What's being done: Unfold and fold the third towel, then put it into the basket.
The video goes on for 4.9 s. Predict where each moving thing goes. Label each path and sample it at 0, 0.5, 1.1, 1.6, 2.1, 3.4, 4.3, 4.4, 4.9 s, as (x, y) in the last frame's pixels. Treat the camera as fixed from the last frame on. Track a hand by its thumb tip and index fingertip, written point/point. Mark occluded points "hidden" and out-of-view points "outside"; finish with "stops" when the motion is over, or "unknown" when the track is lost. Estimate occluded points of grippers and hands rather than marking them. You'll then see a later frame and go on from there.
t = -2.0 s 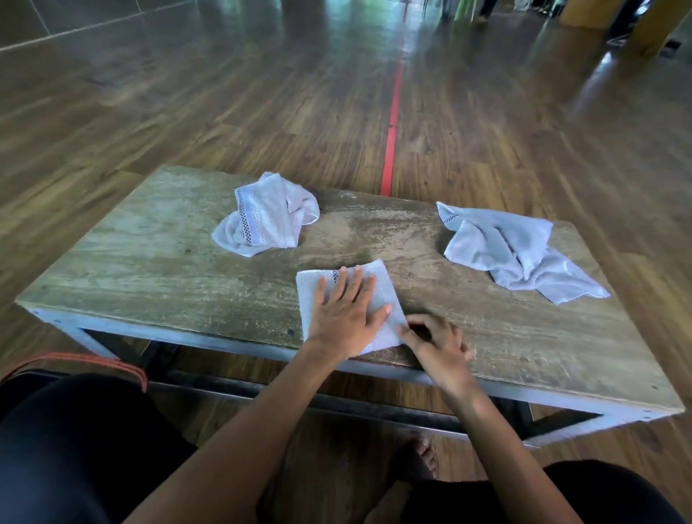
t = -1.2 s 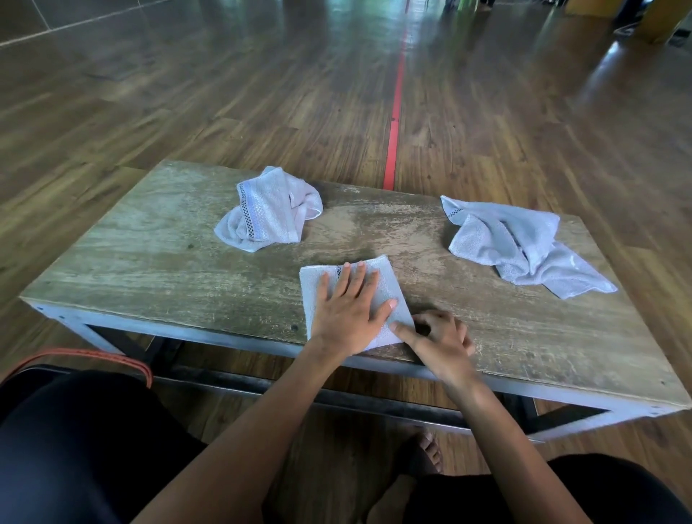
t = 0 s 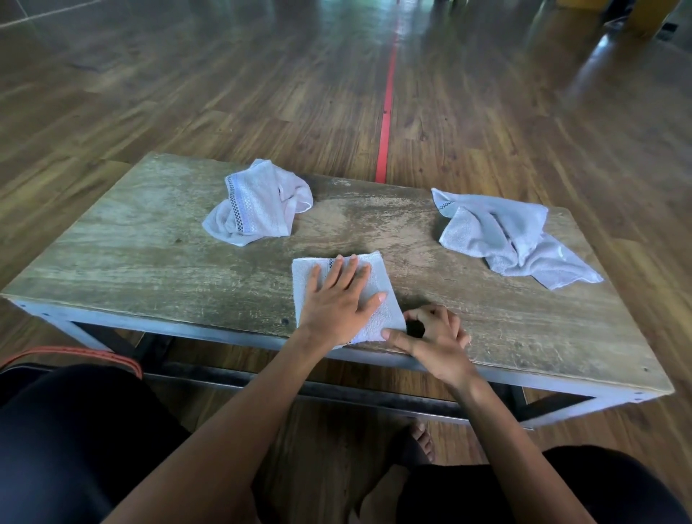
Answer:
white towel with checkered stripe: (346, 298) (345, 299) (344, 301) (335, 302) (335, 301) (76, 327) outside outside (10, 454)
left hand: (381, 294)/(366, 260) (380, 293)/(365, 259) (340, 295)/(330, 278) (304, 295)/(288, 266) (307, 282)/(287, 259) outside outside outside outside
right hand: (380, 331)/(395, 320) (380, 333)/(394, 341) (402, 299)/(418, 284) (347, 283)/(362, 254) (365, 281)/(390, 288) (155, 258)/(121, 224) outside outside (29, 410)/(5, 411)

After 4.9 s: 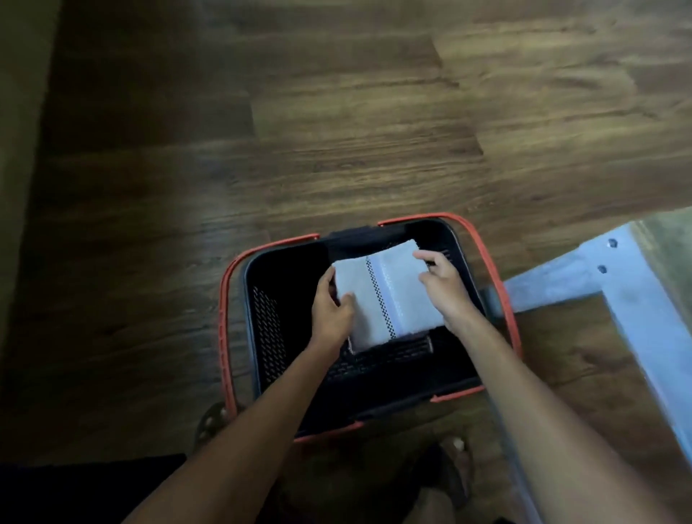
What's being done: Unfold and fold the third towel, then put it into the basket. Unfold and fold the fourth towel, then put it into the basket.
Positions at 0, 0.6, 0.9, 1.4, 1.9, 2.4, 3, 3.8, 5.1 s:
white towel with checkered stripe: (387, 295) (380, 302) (376, 301) (374, 303) (395, 297) stops
left hand: (348, 292)/(334, 267) (350, 297)/(336, 276) (368, 300)/(354, 269) (371, 304)/(352, 272) (383, 253)/(371, 239) unknown
right hand: (425, 277)/(412, 254) (411, 286)/(406, 269) (381, 291)/(394, 263) (378, 289)/(396, 260) (440, 275)/(444, 253) unknown

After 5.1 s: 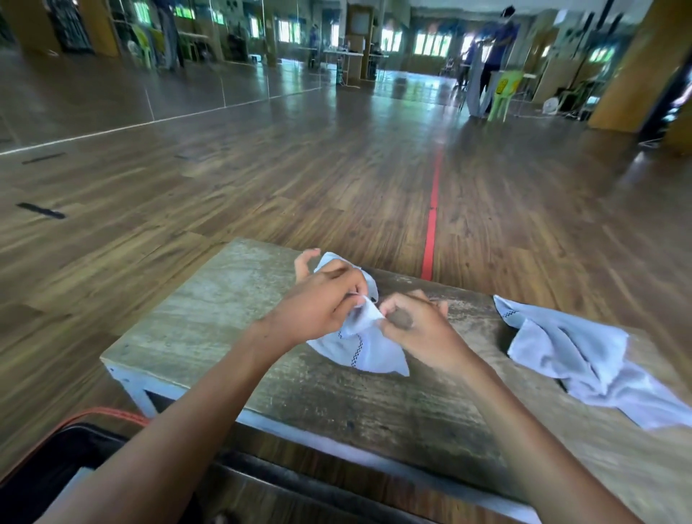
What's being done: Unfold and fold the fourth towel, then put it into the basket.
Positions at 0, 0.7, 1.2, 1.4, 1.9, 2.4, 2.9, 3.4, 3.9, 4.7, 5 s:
white towel with checkered stripe: (357, 330) (374, 324) (361, 322) (356, 329) (353, 408) (337, 454) (399, 253) (425, 162) (489, 169) (446, 162) (484, 67)
left hand: (356, 293)/(357, 294) (336, 291)/(334, 292) (303, 302)/(305, 305) (293, 316)/(300, 321) (277, 468)/(272, 470) (219, 512)/(213, 520) (252, 2)/(256, 20) outside unknown
right hand: (375, 322)/(380, 320) (446, 325)/(442, 331) (466, 327)/(464, 341) (466, 356)/(464, 365) (497, 487)/(493, 496) outside (671, 83)/(665, 87) unknown

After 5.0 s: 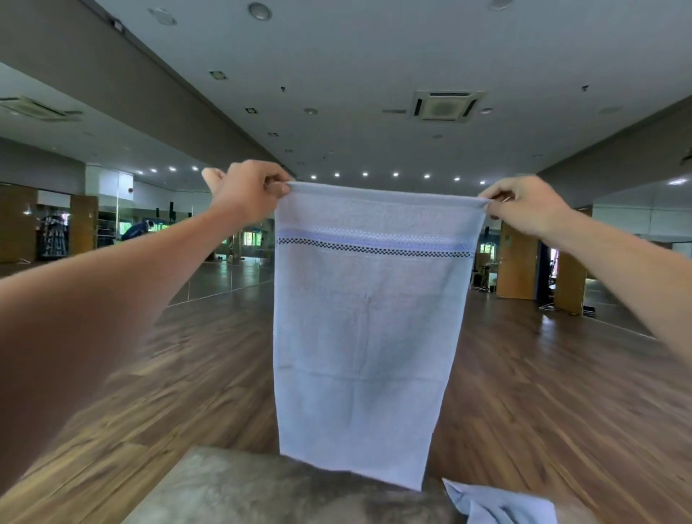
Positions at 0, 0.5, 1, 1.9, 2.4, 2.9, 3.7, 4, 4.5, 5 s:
white towel with checkered stripe: (365, 340) (363, 510) outside outside outside outside outside outside outside outside
left hand: (287, 177)/(292, 181) (250, 404)/(256, 408) outside (273, 514)/(277, 517) (291, 492)/(294, 493) (289, 495)/(287, 497) (285, 484)/(289, 486) (286, 491)/(288, 488) (285, 492)/(285, 492) (270, 493)/(267, 496)
right hand: (484, 205)/(474, 204) (491, 421)/(483, 422) outside outside/(429, 523) (415, 501)/(409, 498) (413, 502)/(407, 494) (408, 487)/(410, 490) (407, 498)/(408, 493) (417, 503)/(413, 499) (448, 513)/(438, 510)

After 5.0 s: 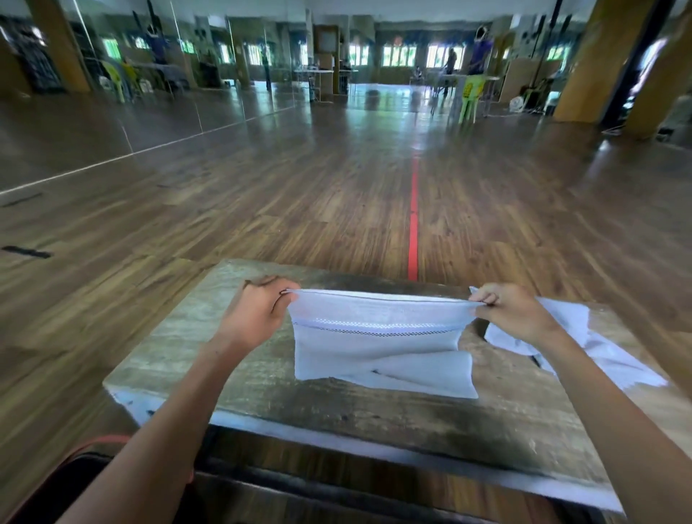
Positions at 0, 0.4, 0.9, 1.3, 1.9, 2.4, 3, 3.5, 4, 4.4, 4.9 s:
white towel with checkered stripe: (383, 344) (386, 372) (402, 334) (397, 361) (394, 264) (382, 357) (369, 455) (374, 425) (369, 422) (371, 422) (373, 414)
left hand: (293, 291)/(293, 294) (281, 317)/(288, 312) (256, 196)/(265, 196) (229, 269)/(257, 260) (274, 156)/(284, 162) (280, 356)/(279, 364) (261, 468)/(262, 463) (273, 398)/(273, 397) (268, 390)/(272, 388) (272, 391)/(275, 383) (284, 358)/(286, 358)
right hand: (481, 313)/(471, 310) (515, 367)/(515, 367) (581, 240)/(583, 238) (594, 291)/(579, 291) (545, 196)/(540, 198) (507, 382)/(506, 383) (507, 493)/(506, 484) (451, 378)/(450, 377) (434, 376)/(433, 373) (430, 376)/(422, 359) (452, 383)/(452, 377)

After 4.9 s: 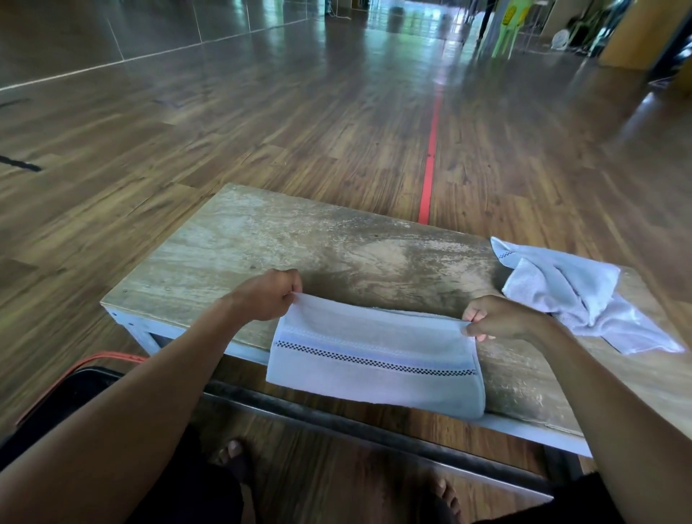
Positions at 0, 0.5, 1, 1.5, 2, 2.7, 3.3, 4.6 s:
white towel with checkered stripe: (378, 357) (403, 286) (402, 287) (409, 286) (399, 337) (396, 324) (396, 324) (395, 318)
left hand: (291, 294)/(293, 294) (303, 239)/(310, 236) (295, 232)/(302, 225) (307, 278)/(311, 272) (302, 358)/(306, 346) (372, 321)/(357, 287) (384, 307)/(384, 282) (309, 315)/(293, 325)
right hand: (464, 333)/(465, 328) (519, 275)/(505, 264) (527, 275)/(524, 267) (516, 309)/(514, 302) (511, 398)/(494, 382) (409, 329)/(428, 298) (405, 313)/(411, 287) (329, 271)/(326, 269)

